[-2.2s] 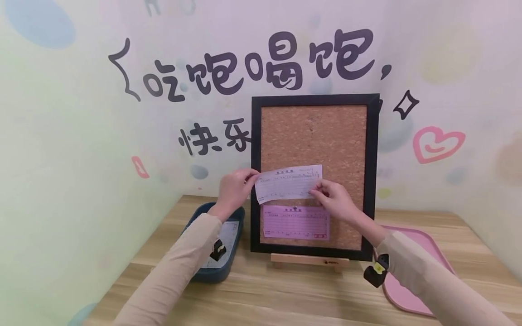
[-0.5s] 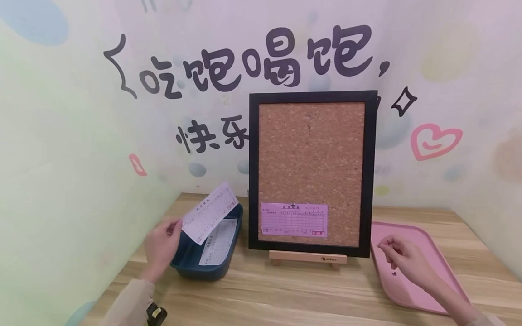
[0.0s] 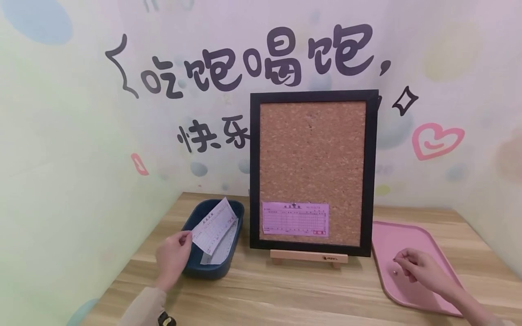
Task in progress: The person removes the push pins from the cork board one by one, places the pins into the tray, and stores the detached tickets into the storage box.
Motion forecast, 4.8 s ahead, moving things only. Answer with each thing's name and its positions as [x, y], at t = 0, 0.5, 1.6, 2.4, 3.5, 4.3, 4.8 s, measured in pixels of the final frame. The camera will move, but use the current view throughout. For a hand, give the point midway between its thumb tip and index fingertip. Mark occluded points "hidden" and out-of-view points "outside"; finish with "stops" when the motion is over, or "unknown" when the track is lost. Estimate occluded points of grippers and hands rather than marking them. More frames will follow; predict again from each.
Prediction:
white paper ticket: [214, 226] [219, 234] [222, 239] stops
small dark push pin: [394, 260] [395, 272] [392, 275] [393, 276] [396, 273] stops
left hand: [190, 233] [200, 238] [206, 246] [203, 250] [245, 222] [255, 211] [258, 215]
right hand: [394, 259] [395, 271] [391, 276] [392, 276] [381, 239] [322, 217] [303, 210]

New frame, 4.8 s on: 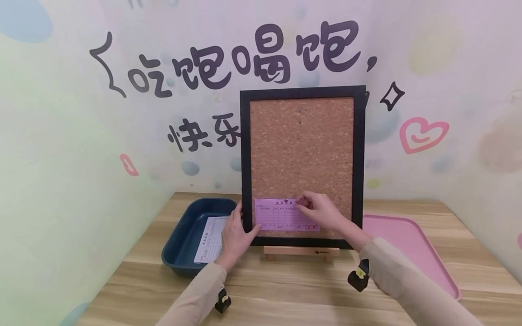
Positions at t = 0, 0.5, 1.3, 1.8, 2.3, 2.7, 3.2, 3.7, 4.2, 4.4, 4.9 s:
right hand: [295, 206] [290, 204] [285, 200] stops

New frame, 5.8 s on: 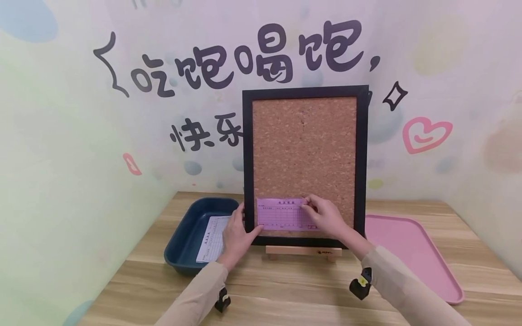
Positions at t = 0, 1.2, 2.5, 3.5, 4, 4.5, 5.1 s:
pink paper ticket: [289, 215] [288, 217] [289, 218] [284, 212] [261, 209] [228, 213] [204, 225]
small dark push pin: hidden hidden hidden hidden [341, 219] [368, 226] [385, 244]
left hand: [253, 213] [262, 199] [264, 207] [254, 212] [231, 216] [200, 222] [180, 237]
right hand: [302, 208] [308, 214] [308, 215] [316, 220] [340, 222] [368, 228] [385, 244]

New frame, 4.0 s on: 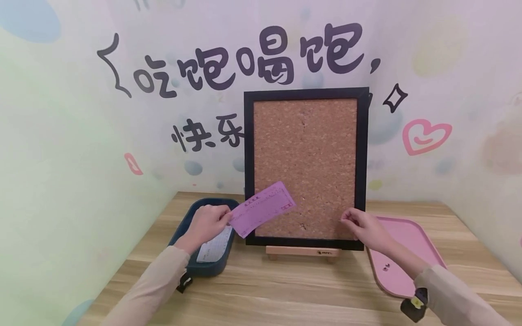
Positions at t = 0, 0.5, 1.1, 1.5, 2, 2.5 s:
pink paper ticket: [262, 209] [229, 213] [205, 225] [205, 233] [214, 234] hidden
small dark push pin: [341, 220] [368, 227] [385, 244] [388, 260] [388, 267] hidden
left hand: [231, 216] [201, 222] [181, 237] [188, 241] [197, 244] unknown
right hand: [340, 222] [368, 228] [385, 245] [386, 260] [385, 268] unknown

